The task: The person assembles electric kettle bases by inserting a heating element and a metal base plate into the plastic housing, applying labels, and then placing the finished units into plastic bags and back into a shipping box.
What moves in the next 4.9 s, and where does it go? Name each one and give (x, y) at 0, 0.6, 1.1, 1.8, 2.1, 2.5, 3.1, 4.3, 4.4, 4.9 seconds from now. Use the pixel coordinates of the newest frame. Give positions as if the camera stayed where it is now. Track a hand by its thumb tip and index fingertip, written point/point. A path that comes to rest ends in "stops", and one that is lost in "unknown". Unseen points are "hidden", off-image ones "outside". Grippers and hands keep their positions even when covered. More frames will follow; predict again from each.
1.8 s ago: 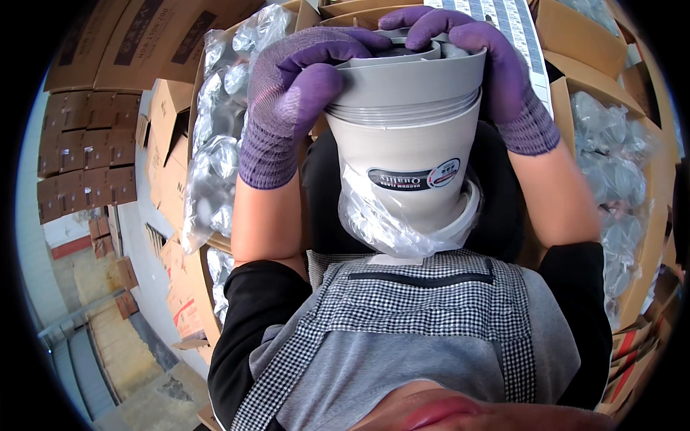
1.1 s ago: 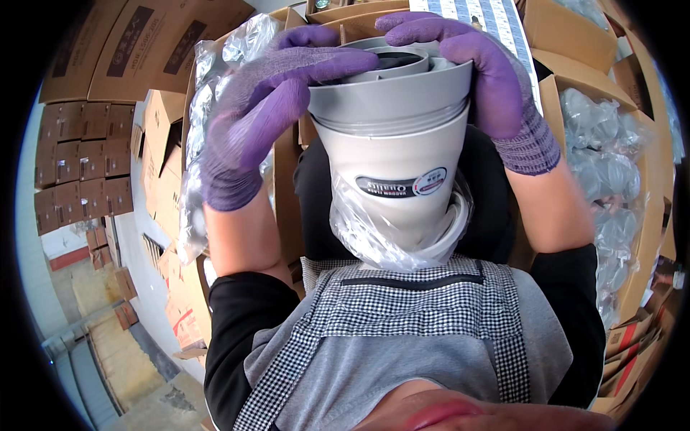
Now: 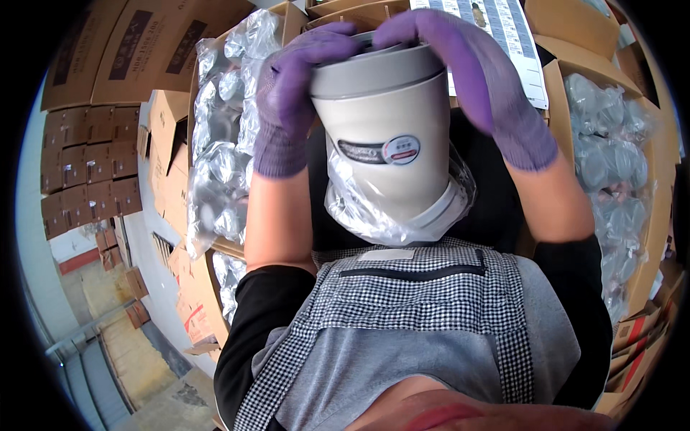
beige plastic kettle body: (388, 151) (398, 156) (408, 160) (405, 152) (403, 153) (400, 172) (471, 219) (398, 184) (401, 187) (405, 168)
round grey kettle base: (377, 62) (388, 61) (391, 66) (397, 60) (405, 55) (432, 88) (523, 244) (416, 94) (410, 91) (398, 75)
clear plastic bag: (390, 218) (400, 212) (409, 202) (404, 197) (401, 203) (383, 212) (415, 217) (374, 201) (386, 211) (405, 228)
small metal scraper blade: hidden hidden (483, 18) (483, 18) (483, 18) (483, 18) (483, 18) (492, 18) (502, 21) (478, 141)
round red-rimmed sticker: (401, 150) (417, 153) (400, 157) (388, 142) (415, 143) (411, 173) hidden hidden hidden (430, 175)
left hand: (303, 61)/(352, 52) (289, 34)/(350, 28) (313, 47)/(347, 41) (338, 52)/(361, 51) (359, 43)/(381, 42) (377, 92)/(401, 64) (474, 132)/(480, 98) (330, 83)/(396, 63) (326, 84)/(393, 56) (286, 57)/(356, 50)
right hand: (415, 42)/(387, 37) (427, 33)/(396, 30) (413, 23)/(389, 34) (431, 27)/(401, 49) (456, 2)/(415, 28) (473, 53)/(429, 63) (540, 274)/(506, 233) outside/(483, 1) (496, 5)/(482, 5) (494, 167)/(486, 151)

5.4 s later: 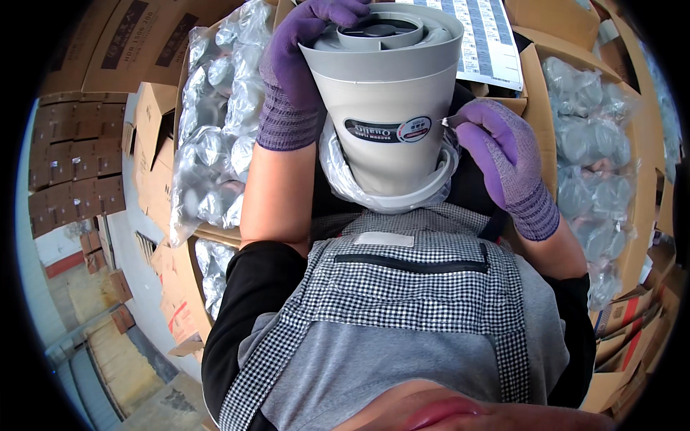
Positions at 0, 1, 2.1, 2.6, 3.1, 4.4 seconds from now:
beige plastic kettle body: (388, 129) (374, 128) (445, 154) (397, 141) (368, 150) (365, 158)
round grey kettle base: (382, 40) (358, 45) (494, 80) (384, 30) (358, 43) (361, 40)
clear plastic bag: (386, 192) (384, 187) (400, 218) (412, 208) (373, 210) (378, 208)
small metal scraper blade: (453, 121) (522, 107) (610, 138) (502, 47) (407, 126) (430, 109)
round red-rimmed sticker: (414, 129) (517, 100) hidden hidden hidden hidden
small blue barcode sticker: hidden hidden hidden (394, 115) (377, 117) (393, 111)
left hand: (294, 20)/(345, 23) (260, 37)/(325, 27) (438, 42)/(449, 19) (397, 50)/(355, 39) (387, 44)/(330, 63) (397, 36)/(336, 49)
right hand: (456, 137)/(454, 118) (523, 115)/(520, 124) (566, 78)/(551, 79) (500, 20)/(474, 25) (426, 134)/(429, 115) (409, 114)/(414, 112)

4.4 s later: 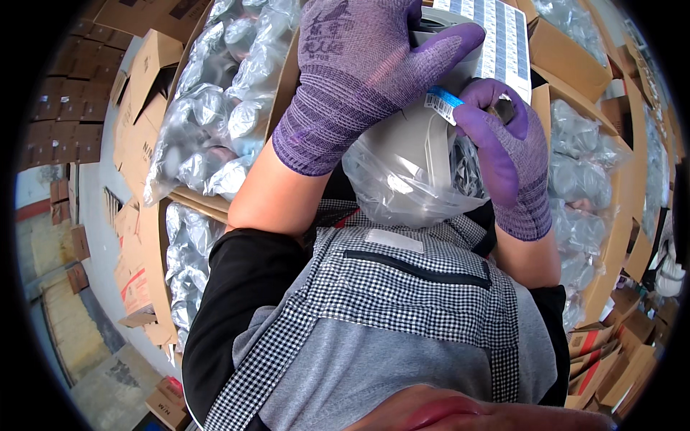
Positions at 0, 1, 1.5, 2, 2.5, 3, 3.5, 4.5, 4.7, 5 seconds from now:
beige plastic kettle body: (410, 140) (443, 108) (416, 112) (386, 121) (364, 129) (374, 125) (377, 127) (444, 56) (434, 83) (420, 98)
round grey kettle base: (442, 32) (419, 24) (416, 33) (372, 46) (352, 50) (365, 49) (371, 50) (433, 7) outside (439, 7)
clear plastic bag: (412, 192) (459, 178) (427, 183) (423, 185) (405, 202) (413, 194) (410, 195) (460, 124) (446, 140) (426, 165)
small metal scraper blade: (500, 110) (513, 96) (517, 92) (474, 73) (462, 70) (458, 63) (484, 67) (601, 109) (596, 92) (521, 57)
small blue barcode sticker: (443, 105) (502, 136) hidden hidden hidden hidden hidden (543, 87) hidden hidden
sheet of blue and white labels: (498, 43) (498, 43) (498, 43) (498, 43) (510, 29) (507, 30) (497, 34) (491, 18) stops
grey-blue and white barcode label: hidden hidden hidden hidden hidden (451, 60) (453, 63) (535, 26) (505, 25) (452, 37)
left hand: (476, 42)/(414, 31) outside/(390, 9) (381, 22)/(389, 26) (435, 31)/(438, 40) (433, 74)/(433, 73) (449, 74)/(452, 67) (440, 73)/(445, 69) outside (472, 0)/outside (426, 25)/(413, 32)
right hand: (460, 111)/(461, 111) (507, 139)/(507, 141) (497, 86)/(496, 76) (460, 70)/(462, 62) (451, 68)/(454, 61) (448, 62)/(452, 58) (455, 56)/(455, 57) (560, 85)/(560, 51) (538, 72)/(543, 22) (476, 38)/outside

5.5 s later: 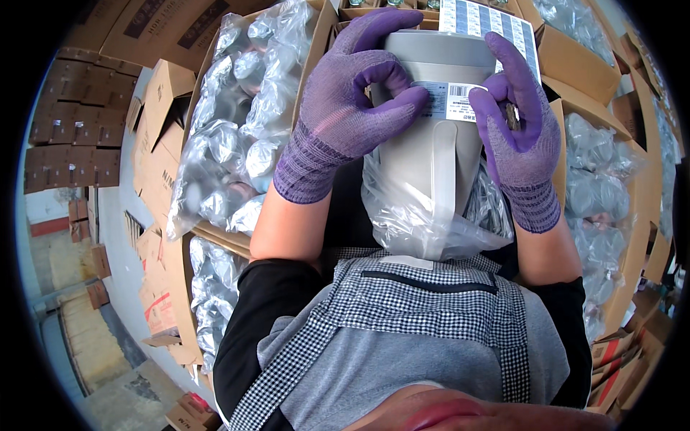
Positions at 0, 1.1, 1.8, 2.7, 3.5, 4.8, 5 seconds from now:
beige plastic kettle body: (429, 145) (425, 144) (440, 162) (528, 208) (489, 224) (430, 221) (429, 235)
round grey kettle base: (437, 52) (433, 52) (470, 65) (640, 205) (598, 234) (557, 198) (561, 214)
clear plastic bag: (433, 219) (429, 210) (454, 206) (546, 211) (489, 224) (435, 217) (435, 234)
small metal scraper blade: (512, 114) (500, 81) hidden hidden (489, 81) stops
grey-blue and white barcode label: (445, 101) (435, 97) (460, 132) hidden hidden hidden hidden
left hand: (426, 96)/(404, 94) (408, 77)/(402, 21) (447, 79)/(444, 51) unknown
right hand: (469, 97)/(486, 36) (479, 73)/(495, 52) (524, 241)/(511, 212) (641, 260)/(644, 225) (614, 252)/(606, 229) (562, 226)/(564, 202) (574, 238)/(582, 211)

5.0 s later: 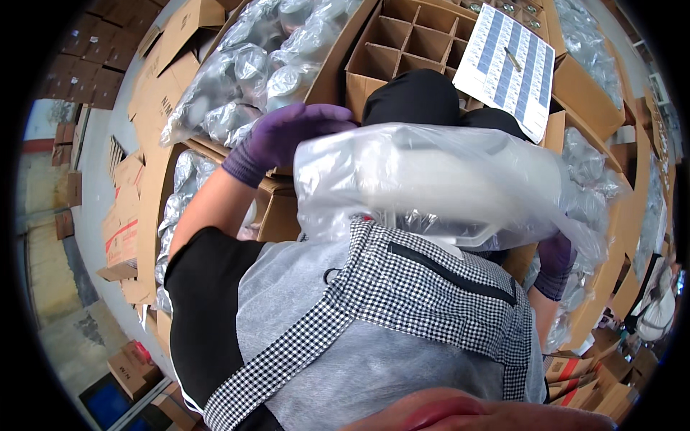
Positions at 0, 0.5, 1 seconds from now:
beige plastic kettle body: (431, 185) (451, 169) (443, 156)
round grey kettle base: (555, 189) (567, 193) (548, 210)
clear plastic bag: (437, 185) (451, 169) (443, 156)
left hand: (302, 99)/(353, 113) (308, 115)/(314, 86) (391, 174)/(386, 160)
right hand: (559, 228)/(569, 207) (573, 213)/(563, 190) (551, 206)/(537, 191)

